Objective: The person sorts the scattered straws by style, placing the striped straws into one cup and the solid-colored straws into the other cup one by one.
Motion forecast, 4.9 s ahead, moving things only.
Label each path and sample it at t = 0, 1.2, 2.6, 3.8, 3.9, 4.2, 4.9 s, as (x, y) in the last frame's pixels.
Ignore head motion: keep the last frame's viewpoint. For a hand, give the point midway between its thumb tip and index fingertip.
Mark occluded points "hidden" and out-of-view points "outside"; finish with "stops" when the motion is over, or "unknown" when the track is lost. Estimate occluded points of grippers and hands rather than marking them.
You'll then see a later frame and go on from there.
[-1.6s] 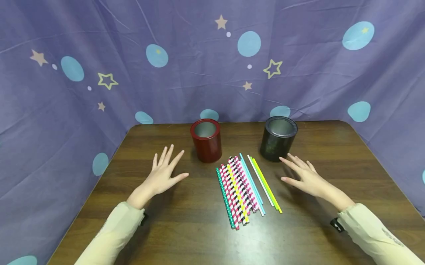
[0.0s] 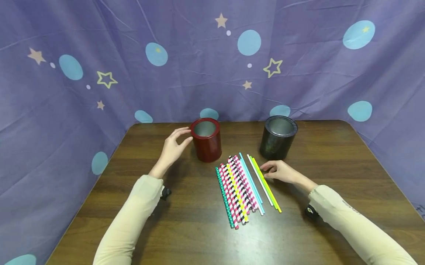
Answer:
solid yellow straw: (267, 185) (269, 184) (269, 175) (248, 137) (245, 134) (238, 125) (230, 109)
right hand: (258, 173) (257, 174) (256, 164) (242, 127) (240, 124) (236, 116) (229, 105)

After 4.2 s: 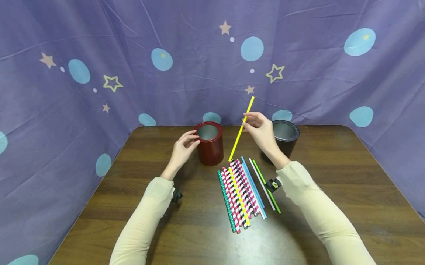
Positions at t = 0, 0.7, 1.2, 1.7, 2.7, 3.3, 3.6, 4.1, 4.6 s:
solid yellow straw: (241, 129) (233, 113) (226, 117) (218, 132) stops
right hand: (239, 119) (232, 109) (225, 112) (223, 120) (232, 145) (245, 156) (250, 161) (254, 168) (255, 170)

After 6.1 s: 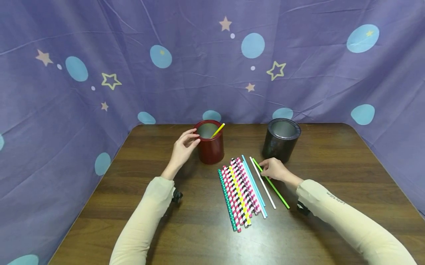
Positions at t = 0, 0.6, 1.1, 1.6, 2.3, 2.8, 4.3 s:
solid green straw: (271, 183) (271, 178) (269, 172) (265, 157) (254, 137) (251, 126) (228, 120)
right hand: (256, 169) (258, 163) (257, 157) (258, 143) (252, 128) (252, 120) (226, 116)

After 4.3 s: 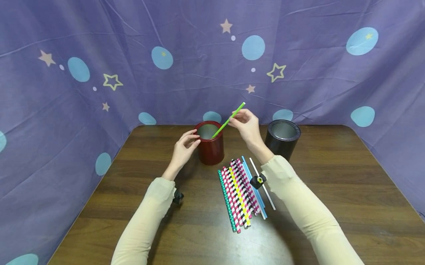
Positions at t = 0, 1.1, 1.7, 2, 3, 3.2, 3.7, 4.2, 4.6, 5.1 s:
solid green straw: (228, 121) (218, 132) stops
right hand: (226, 117) (230, 136) (236, 148) (239, 154) (250, 168) stops

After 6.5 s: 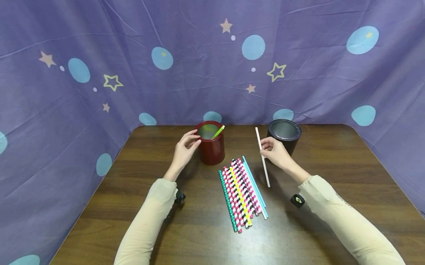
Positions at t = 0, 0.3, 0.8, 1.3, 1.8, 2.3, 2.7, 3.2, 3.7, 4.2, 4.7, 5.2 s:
solid white straw: (263, 158) (259, 149) (252, 136) (244, 125) (237, 118) (231, 118) (227, 121) (218, 132) stops
right hand: (256, 147) (255, 140) (247, 131) (241, 121) (237, 115) (230, 115) (223, 118) (220, 122) (222, 128) (226, 140) (231, 151) (235, 157)

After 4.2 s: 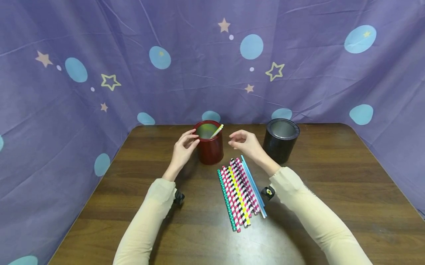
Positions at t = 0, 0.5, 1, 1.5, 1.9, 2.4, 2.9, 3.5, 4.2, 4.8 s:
solid blue straw: (253, 180) (253, 180) (253, 180) (253, 180) (253, 180) (252, 180) (255, 178) (255, 179) (259, 175) (259, 168)
right hand: (225, 140) (229, 150) (234, 157) (238, 163) (241, 167) (243, 170) (243, 171) (244, 170) (246, 168) (246, 160)

